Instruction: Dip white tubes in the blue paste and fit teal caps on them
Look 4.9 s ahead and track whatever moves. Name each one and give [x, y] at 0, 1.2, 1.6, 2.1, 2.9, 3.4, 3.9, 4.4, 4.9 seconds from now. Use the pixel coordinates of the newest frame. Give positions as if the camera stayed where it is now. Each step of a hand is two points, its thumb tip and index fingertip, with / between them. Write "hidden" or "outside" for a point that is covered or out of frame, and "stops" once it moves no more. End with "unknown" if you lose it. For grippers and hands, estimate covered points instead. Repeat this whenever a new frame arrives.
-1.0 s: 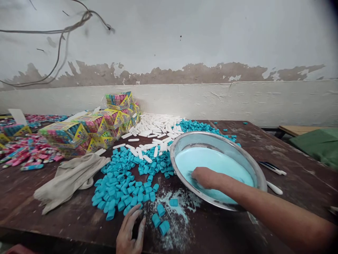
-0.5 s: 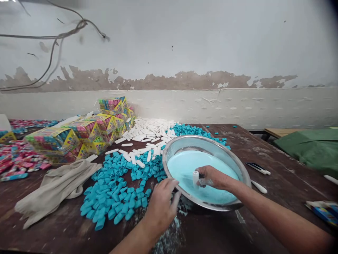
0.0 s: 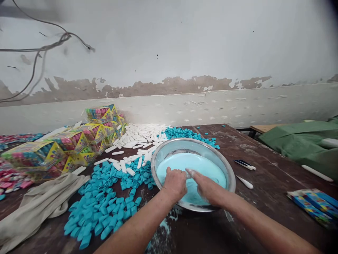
white plastic tube: [187, 174] [122, 235] [124, 235] [135, 241] [144, 248] [144, 246] [142, 250] [109, 250] [109, 248]
teal cap: hidden [151, 215] [151, 217] [140, 228] [148, 241] [149, 240] [146, 244] [116, 233] [116, 232]
left hand: [183, 181]/[185, 180] [125, 235]/[128, 240] [127, 238]/[130, 240] [135, 248]/outside outside/[142, 249] [144, 253]/outside outside [119, 247]/[121, 243] [121, 245]/[122, 239]
right hand: [201, 183]/[186, 170] [161, 211]/[153, 212] [155, 219]/[152, 219] [143, 225]/[147, 228] [149, 244]/[149, 244] [160, 240]/[147, 236] [155, 244]/[145, 242] [143, 220]/[142, 219] [145, 224]/[137, 225]

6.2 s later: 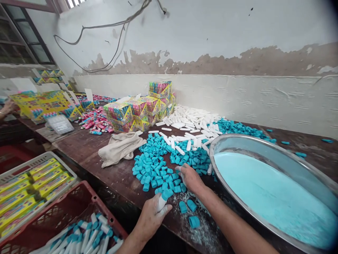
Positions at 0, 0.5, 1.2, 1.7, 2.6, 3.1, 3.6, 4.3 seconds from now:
white plastic tube: [161, 203] [161, 204] [171, 200] [177, 221] hidden hidden hidden hidden
teal cap: hidden hidden [185, 201] [191, 218] hidden hidden hidden hidden
white plastic tube: hidden hidden hidden hidden hidden [180, 149] [186, 163] [259, 192]
left hand: [171, 204]/[168, 204] [170, 205]/[166, 208] [181, 201]/[179, 203] [182, 224]/[177, 223] [102, 231]/[99, 222] [182, 154]/[179, 151] [185, 165]/[185, 165] [179, 206]/[176, 196]
right hand: [181, 171]/[177, 170] [180, 162]/[177, 161] [187, 205]/[182, 198] [196, 218]/[196, 218] [202, 209]/[199, 213] [207, 218]/[203, 221] [210, 209]/[201, 193] [273, 195]/[264, 193]

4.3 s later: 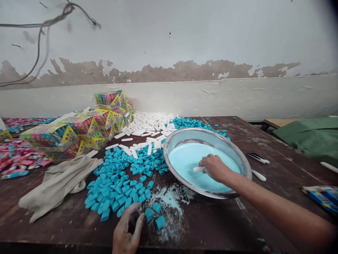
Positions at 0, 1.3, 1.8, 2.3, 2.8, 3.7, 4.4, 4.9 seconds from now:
white plastic tube: [200, 169] [188, 170] [194, 169] [200, 167] [204, 164] [134, 203] [143, 217] [154, 225]
teal cap: [157, 207] [157, 207] [157, 207] [157, 207] [157, 207] [157, 207] [160, 204] [162, 215]
left hand: [141, 216]/[138, 206] [141, 216]/[140, 208] [141, 215]/[140, 209] [188, 175]/[189, 169] [198, 169]/[199, 168] [138, 203]/[139, 207] [145, 223]/[145, 228] [160, 229]/[153, 226]
right hand: [206, 168]/[202, 169] [193, 172]/[190, 174] [192, 174]/[188, 177] [204, 173]/[202, 173] [218, 174]/[203, 164] [165, 204]/[158, 206] [159, 205]/[160, 204] [154, 218]/[162, 223]

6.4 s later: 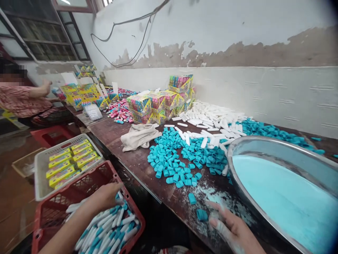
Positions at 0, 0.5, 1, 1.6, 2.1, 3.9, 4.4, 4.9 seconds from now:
white plastic tube: hidden [191, 134] [199, 156] [291, 217] hidden [269, 197] [300, 208] [281, 202]
left hand: [123, 198]/[126, 188] [193, 139]/[189, 136] [201, 158]/[201, 159] [200, 199]/[201, 194] [186, 195]/[188, 187] unknown

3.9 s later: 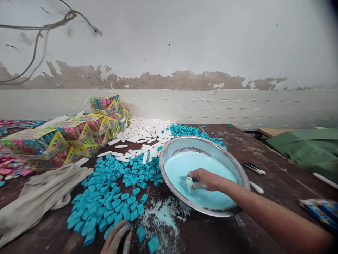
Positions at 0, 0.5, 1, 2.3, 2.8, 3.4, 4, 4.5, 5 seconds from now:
white plastic tube: [190, 183] [201, 182] [192, 185] [191, 182] [193, 187] [192, 192] [191, 189] [189, 190] [185, 189]
right hand: [193, 188]/[190, 187] [205, 187]/[203, 188] [222, 205]/[219, 200] [228, 218]/[222, 216] [229, 218]/[221, 215] [229, 216]/[220, 211] [232, 218]/[223, 214] stops

